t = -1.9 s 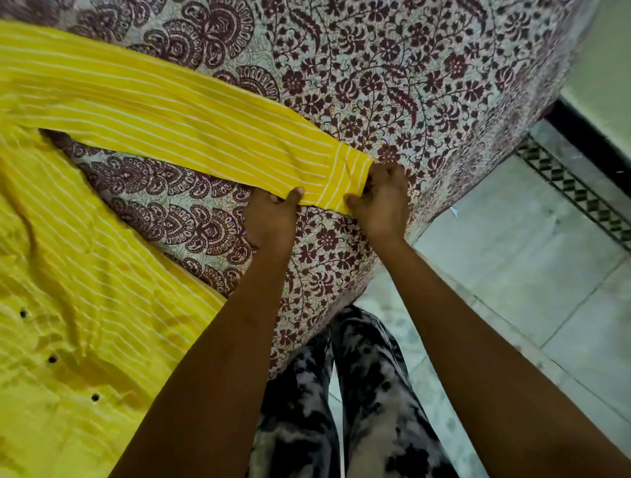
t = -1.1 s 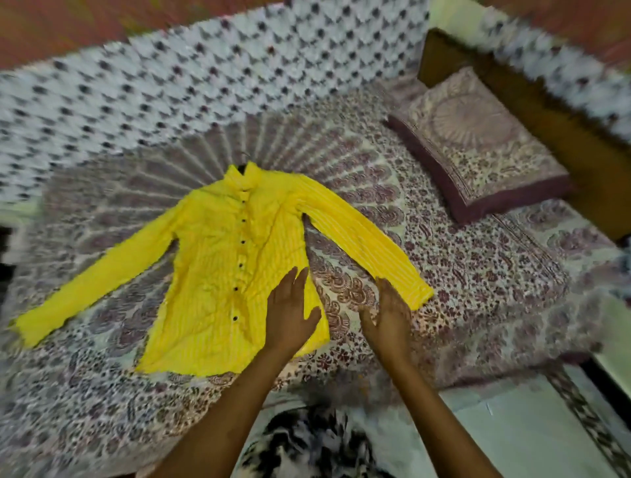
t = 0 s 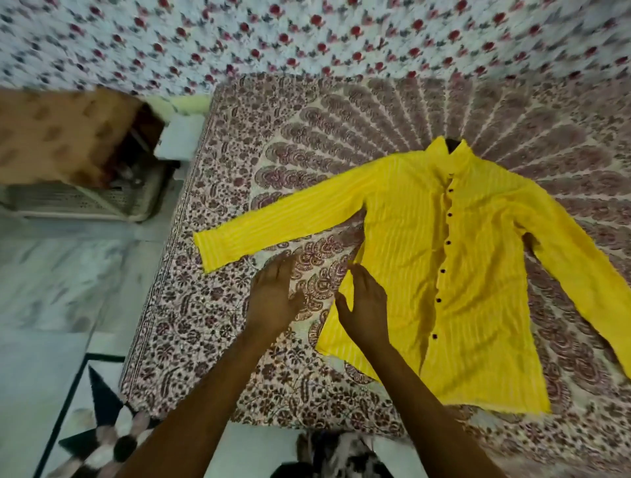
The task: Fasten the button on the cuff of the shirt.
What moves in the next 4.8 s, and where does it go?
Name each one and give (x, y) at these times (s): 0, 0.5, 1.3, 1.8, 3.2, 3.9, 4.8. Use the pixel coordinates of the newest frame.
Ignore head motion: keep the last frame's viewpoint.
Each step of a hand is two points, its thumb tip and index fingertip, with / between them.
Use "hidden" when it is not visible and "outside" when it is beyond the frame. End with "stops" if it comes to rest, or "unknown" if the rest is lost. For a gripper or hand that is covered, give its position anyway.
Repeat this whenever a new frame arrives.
yellow striped shirt: (446, 271) (446, 271) (406, 254) (397, 275) (387, 290) (381, 290) (358, 275)
left hand: (304, 288)/(291, 256) (238, 273)/(238, 246) (232, 246)/(236, 242) (248, 287)/(251, 283) (248, 278)/(243, 277) (248, 275)/(245, 272) (223, 271)/(226, 267)
right hand: (336, 289)/(350, 269) (292, 278)/(301, 266) (269, 270)/(272, 269) (260, 285)/(262, 282) (260, 281)/(255, 281) (253, 274)/(253, 275) unknown

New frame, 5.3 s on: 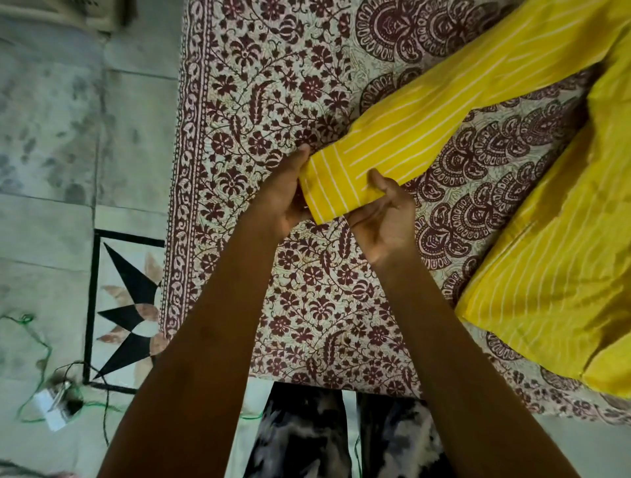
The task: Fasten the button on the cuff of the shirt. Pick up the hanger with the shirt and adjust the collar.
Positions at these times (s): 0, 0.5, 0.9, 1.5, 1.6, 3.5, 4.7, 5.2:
yellow striped shirt: (572, 217) (567, 208) (602, 202) outside outside outside outside outside
left hand: (311, 148)/(325, 166) (267, 143)/(279, 138) (282, 135)/(291, 126) outside outside outside outside outside
right hand: (366, 174)/(360, 164) (325, 172)/(328, 186) (364, 181)/(362, 184) outside outside outside outside outside

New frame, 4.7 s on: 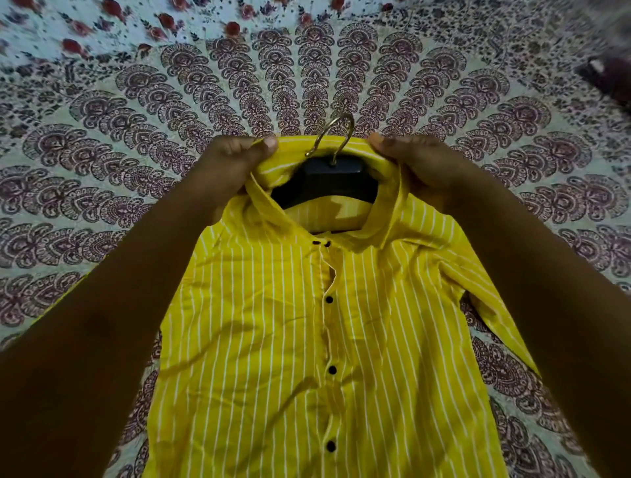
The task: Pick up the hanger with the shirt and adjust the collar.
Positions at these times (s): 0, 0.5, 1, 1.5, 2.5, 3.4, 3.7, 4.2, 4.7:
yellow striped shirt: (330, 345) (329, 358) (332, 382) (332, 375) (331, 378) (332, 390) stops
black hanger with metal hook: (330, 179) (337, 215) (332, 201) (329, 199) (328, 184) (329, 194) (329, 215) (332, 271) (335, 271)
left hand: (274, 144)/(283, 160) (259, 202)/(261, 198) (256, 216)/(262, 214) (230, 187)/(248, 194) (240, 227)/(248, 215) (290, 292)/(286, 294) (262, 222)/(247, 212) (282, 269)/(286, 241) (277, 282)/(277, 231)
right hand: (367, 140)/(363, 158) (394, 190)/(383, 174) (396, 183)/(398, 168) (394, 177)/(381, 182) (389, 208)/(401, 182) (350, 195)/(356, 167) (351, 222)/(355, 181) (359, 276)/(367, 242) (363, 266)/(386, 234)

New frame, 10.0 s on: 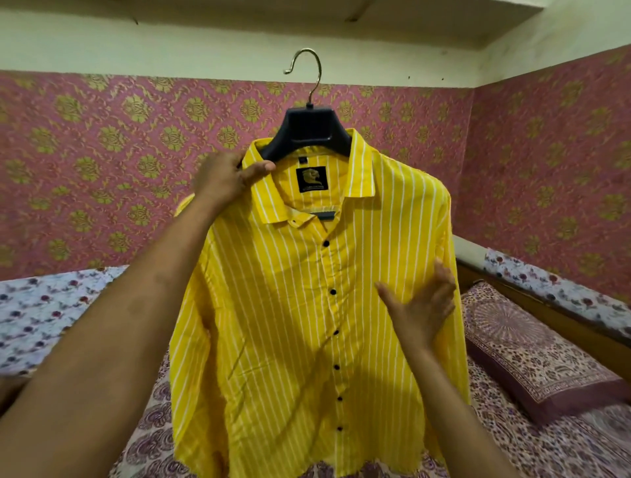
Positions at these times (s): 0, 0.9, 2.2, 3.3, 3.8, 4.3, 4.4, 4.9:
yellow striped shirt: (330, 320) (316, 324) (375, 359) outside hidden hidden hidden hidden
black hanger with metal hook: (310, 128) (323, 141) (368, 185) outside hidden hidden hidden hidden
left hand: (275, 162)/(244, 178) (281, 168)/(248, 182) (238, 261)/(239, 254) outside/(543, 275) unknown
right hand: (378, 281)/(434, 262) (366, 201)/(383, 186) (418, 225)/(454, 231) outside unknown

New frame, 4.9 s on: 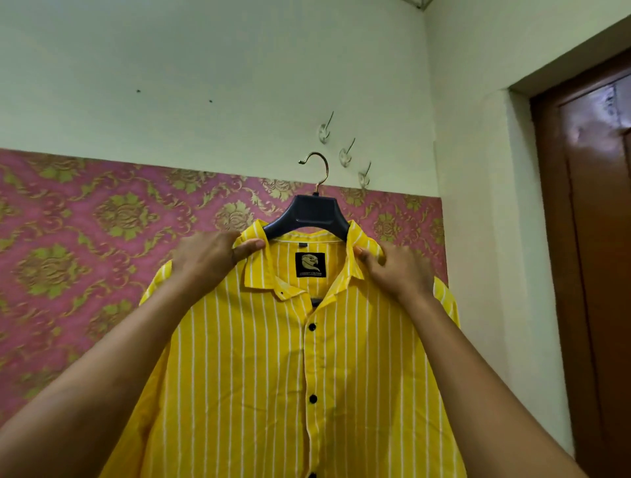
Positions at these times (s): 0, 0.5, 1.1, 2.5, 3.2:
yellow striped shirt: (310, 379) (330, 265) (322, 236) (319, 242) (320, 271)
black hanger with metal hook: (314, 213) (343, 172) (337, 151) (326, 158) (331, 165)
left hand: (263, 245)/(239, 241) (306, 183)/(280, 189) (309, 153)/(281, 152) (301, 159)/(269, 157) (286, 236)/(275, 214)
right hand: (357, 247)/(377, 247) (365, 191)/(377, 197) (357, 162)/(370, 167) (348, 167)/(362, 169) (359, 240)/(367, 223)

